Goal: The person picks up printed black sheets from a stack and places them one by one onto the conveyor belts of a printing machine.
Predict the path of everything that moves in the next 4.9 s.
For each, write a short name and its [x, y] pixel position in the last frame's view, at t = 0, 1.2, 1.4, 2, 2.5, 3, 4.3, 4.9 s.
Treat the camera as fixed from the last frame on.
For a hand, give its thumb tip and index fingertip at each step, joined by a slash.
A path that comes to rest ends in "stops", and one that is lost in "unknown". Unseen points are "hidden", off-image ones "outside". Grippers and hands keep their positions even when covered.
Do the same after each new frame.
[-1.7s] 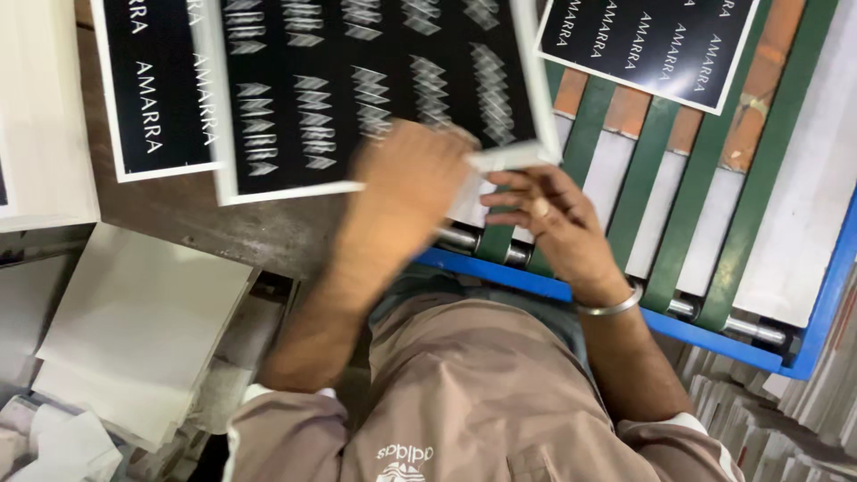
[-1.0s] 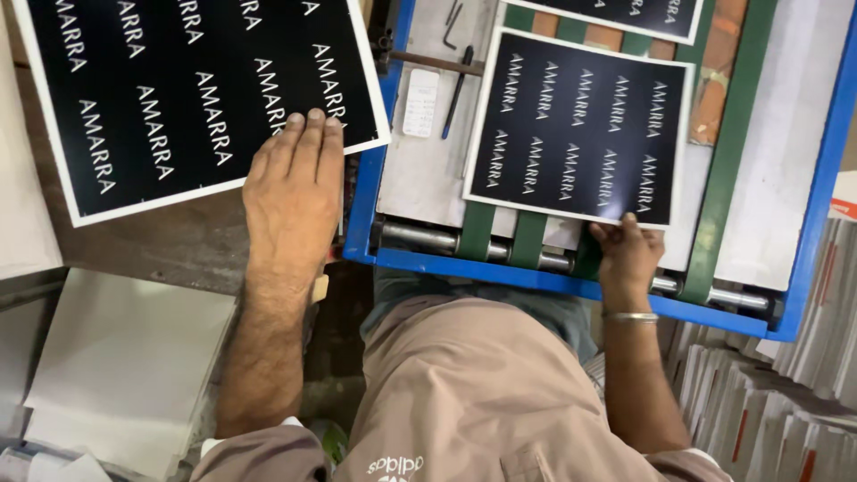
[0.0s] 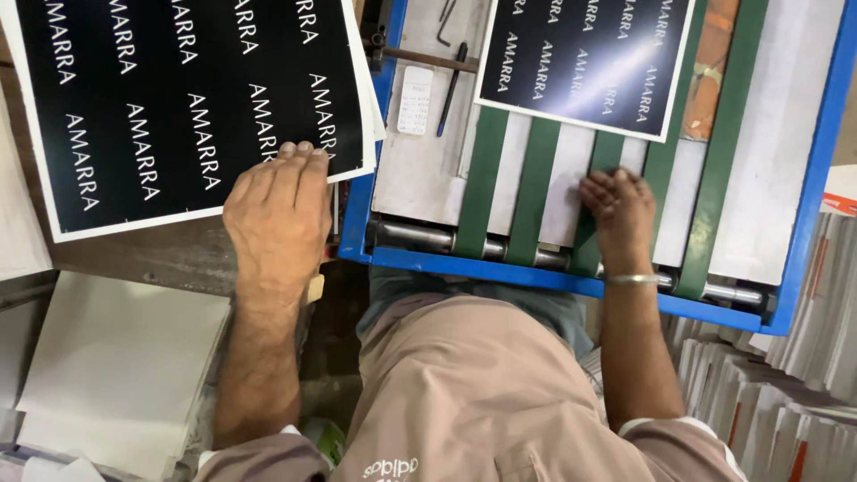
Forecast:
black AMARRA printed sheet: [188, 80] [586, 90] [581, 117] [582, 73] [595, 42] [595, 42] hidden hidden
black AMARRA printed sheet: hidden [198, 75] [198, 75] [201, 82] [214, 86] [519, 92] [581, 86] [604, 52]
black AMARRA printed sheet: hidden hidden hidden hidden [49, 127] [49, 127] [194, 70] [361, 118]
left hand: [322, 164]/[322, 148] [349, 185]/[325, 134] [329, 168]/[322, 129] [325, 169]/[322, 132] [337, 168]/[331, 115] [378, 165]/[338, 105] [327, 158]/[321, 124] [475, 220]/[481, 172]
right hand: [623, 172]/[615, 168] [651, 176]/[651, 173] [642, 199]/[641, 197] [646, 152]/[631, 148] [578, 185]/[566, 174] [624, 173]/[621, 167] [630, 180]/[614, 177] [515, 202]/[499, 177]

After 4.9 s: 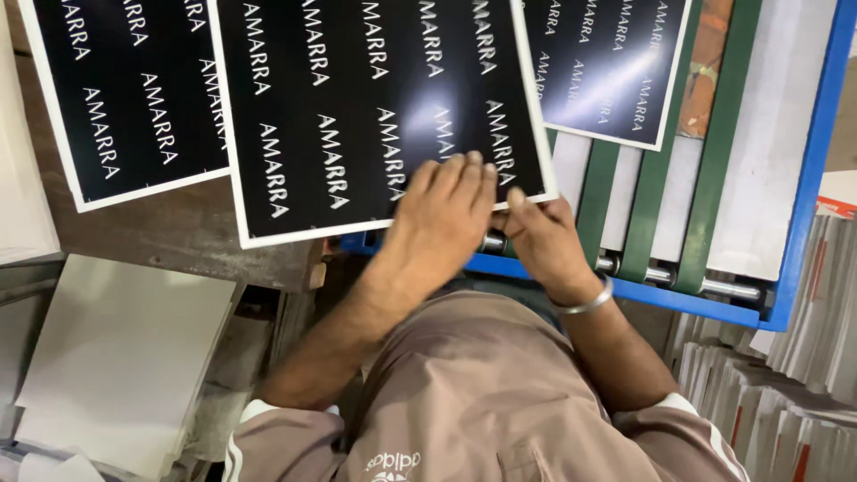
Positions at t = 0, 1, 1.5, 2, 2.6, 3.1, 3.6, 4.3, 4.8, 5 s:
black AMARRA printed sheet: [378, 87] [565, 139] [570, 120] outside outside outside outside outside hidden hidden
black AMARRA printed sheet: [141, 74] [141, 74] [207, 56] [200, 77] [181, 72] [386, 122] [620, 116] [621, 59] outside outside
black AMARRA printed sheet: hidden hidden hidden hidden hidden [126, 87] [126, 87] [225, 50] [215, 45] [201, 12]
left hand: [479, 209]/[485, 162] [333, 133]/[331, 106] [329, 137]/[328, 112] [331, 152]/[320, 121] [326, 164]/[291, 117] [455, 227]/[457, 165] [320, 146]/[320, 101] [324, 157]/[326, 126] [322, 168]/[319, 127] [289, 128]/[286, 85]
right hand: [518, 194]/[502, 170] [628, 228]/[625, 225] [628, 196]/[615, 194] [606, 261]/[601, 252] [587, 264]/[579, 254] [483, 201]/[467, 208] [651, 210]/[649, 211] [635, 176]/[631, 170] [629, 203]/[619, 198] [577, 200]/[563, 187]

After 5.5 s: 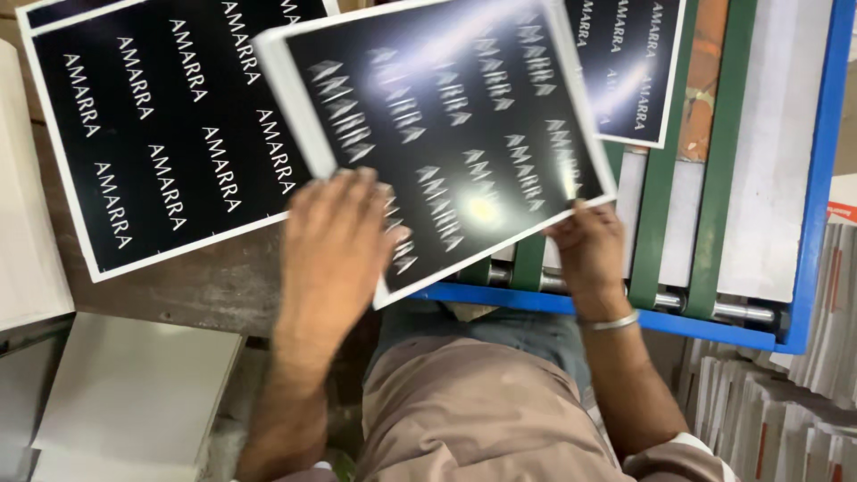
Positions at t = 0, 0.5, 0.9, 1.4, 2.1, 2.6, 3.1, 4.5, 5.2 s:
black AMARRA printed sheet: [439, 145] [584, 172] [569, 156] [576, 114] [583, 33] [583, 33] [583, 33] hidden hidden
black AMARRA printed sheet: [188, 114] [188, 114] [218, 111] [208, 114] [361, 136] [584, 132] [562, 180] [530, 125] [530, 125]
black AMARRA printed sheet: hidden hidden hidden hidden [194, 101] [194, 101] [194, 101] [382, 137] [574, 204]
black AMARRA printed sheet: hidden hidden hidden hidden hidden hidden hidden [158, 127] [206, 100]
left hand: [403, 229]/[380, 184] [305, 177]/[306, 159] [306, 188]/[309, 168] [305, 195]/[308, 171] [469, 244]/[465, 195] [316, 176]/[310, 144] [319, 184]/[308, 150] [476, 239]/[461, 171] [381, 164]/[380, 92]
right hand: [578, 199]/[571, 194] [646, 262]/[644, 257] [635, 243]/[630, 240] [639, 209]/[627, 206] [504, 221]/[487, 212] [662, 206]/[661, 204] [629, 267]/[625, 264] [558, 195]/[545, 181] [653, 277]/[653, 272]

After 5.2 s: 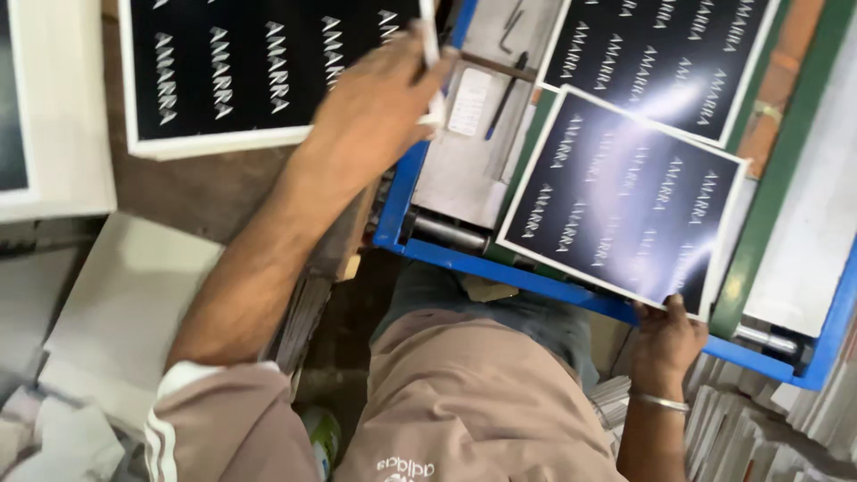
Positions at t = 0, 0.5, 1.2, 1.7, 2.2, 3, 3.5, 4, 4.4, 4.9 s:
black AMARRA printed sheet: [623, 201] [624, 156] [670, 19] [670, 19] [670, 19] [670, 19] [670, 19] hidden hidden hidden
black AMARRA printed sheet: [274, 33] [275, 23] [282, 33] [403, 74] [637, 114] [649, 137] [678, 95] stops
black AMARRA printed sheet: hidden hidden hidden [189, 43] [189, 43] [290, 26] [290, 29] [283, 27] [459, 91] [630, 159]
left hand: [431, 132]/[444, 57] [375, 110]/[379, 83] [371, 144]/[363, 94] [488, 196]/[496, 147] [377, 127]/[383, 82] [379, 138]/[386, 106] [378, 154]/[380, 112] [352, 120]/[353, 81] [509, 224]/[502, 162] [380, 116]/[385, 90]
right hand: [674, 295]/[674, 290] [666, 251]/[661, 249] [668, 256]/[659, 249] [547, 211]/[533, 193] [697, 204]/[701, 194] [657, 248]/[655, 241] [667, 244]/[652, 241] [604, 225]/[592, 211] [585, 193]/[579, 188] [676, 258]/[680, 249]

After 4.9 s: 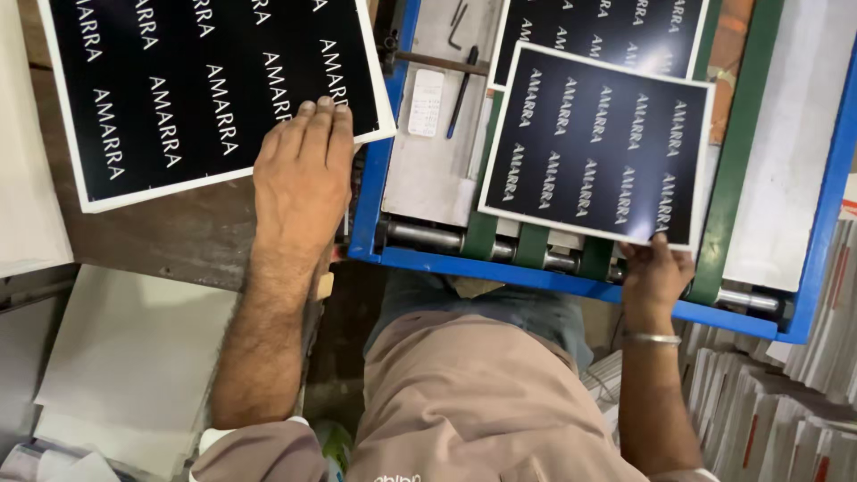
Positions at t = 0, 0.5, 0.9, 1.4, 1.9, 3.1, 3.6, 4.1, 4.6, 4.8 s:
black AMARRA printed sheet: [596, 147] [581, 153] [593, 122] [596, 83] [596, 83] [596, 83] [596, 83] hidden hidden hidden
black AMARRA printed sheet: [214, 54] [224, 60] [226, 61] [208, 71] [386, 91] [579, 146] [581, 105] [599, 66] stops
black AMARRA printed sheet: hidden hidden hidden hidden [154, 72] [224, 63] [221, 63] [221, 69] [337, 154] [331, 123]
black AMARRA printed sheet: hidden hidden hidden hidden hidden hidden hidden [370, 129] [503, 219] [512, 156]
left hand: [340, 132]/[341, 105] [347, 147]/[349, 126] [354, 152]/[352, 131] [332, 172]/[318, 126] [489, 226]/[488, 170] [340, 144]/[346, 128] [357, 171]/[343, 126] [324, 144]/[321, 127] [479, 230]/[460, 198] [429, 207]/[426, 184]
right hand: [659, 236]/[662, 227] [635, 248]/[635, 240] [638, 211]/[634, 208] [622, 230]/[610, 222] [520, 204]/[505, 185] [644, 238]/[644, 233] [656, 211]/[638, 208] [600, 224]/[591, 214] [467, 264]/[451, 232] [514, 210]/[501, 205]

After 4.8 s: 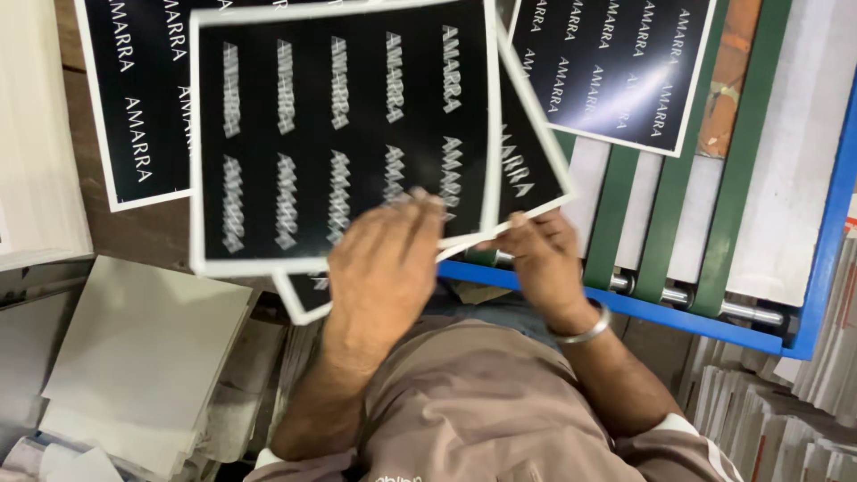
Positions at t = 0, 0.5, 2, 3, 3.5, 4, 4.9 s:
black AMARRA printed sheet: [341, 137] [230, 87] [346, 109] [575, 185] [581, 146] [585, 114] [594, 57]
black AMARRA printed sheet: [516, 167] [591, 159] [600, 24] [600, 24] [600, 24] [600, 24] hidden
black AMARRA printed sheet: [150, 74] [150, 74] [150, 74] [256, 66] [252, 78] [245, 76] [244, 59]
left hand: [434, 217]/[432, 194] [343, 193]/[332, 154] [438, 212]/[439, 168] [362, 166]/[357, 140] [362, 167]/[356, 147] [367, 172]/[355, 144] [374, 171]/[349, 135]
right hand: [517, 220]/[505, 215] [651, 242]/[653, 237] [542, 236]/[522, 211] [638, 275]/[635, 272] [636, 227]/[633, 220] [635, 213]/[619, 210] [558, 140]/[584, 108]

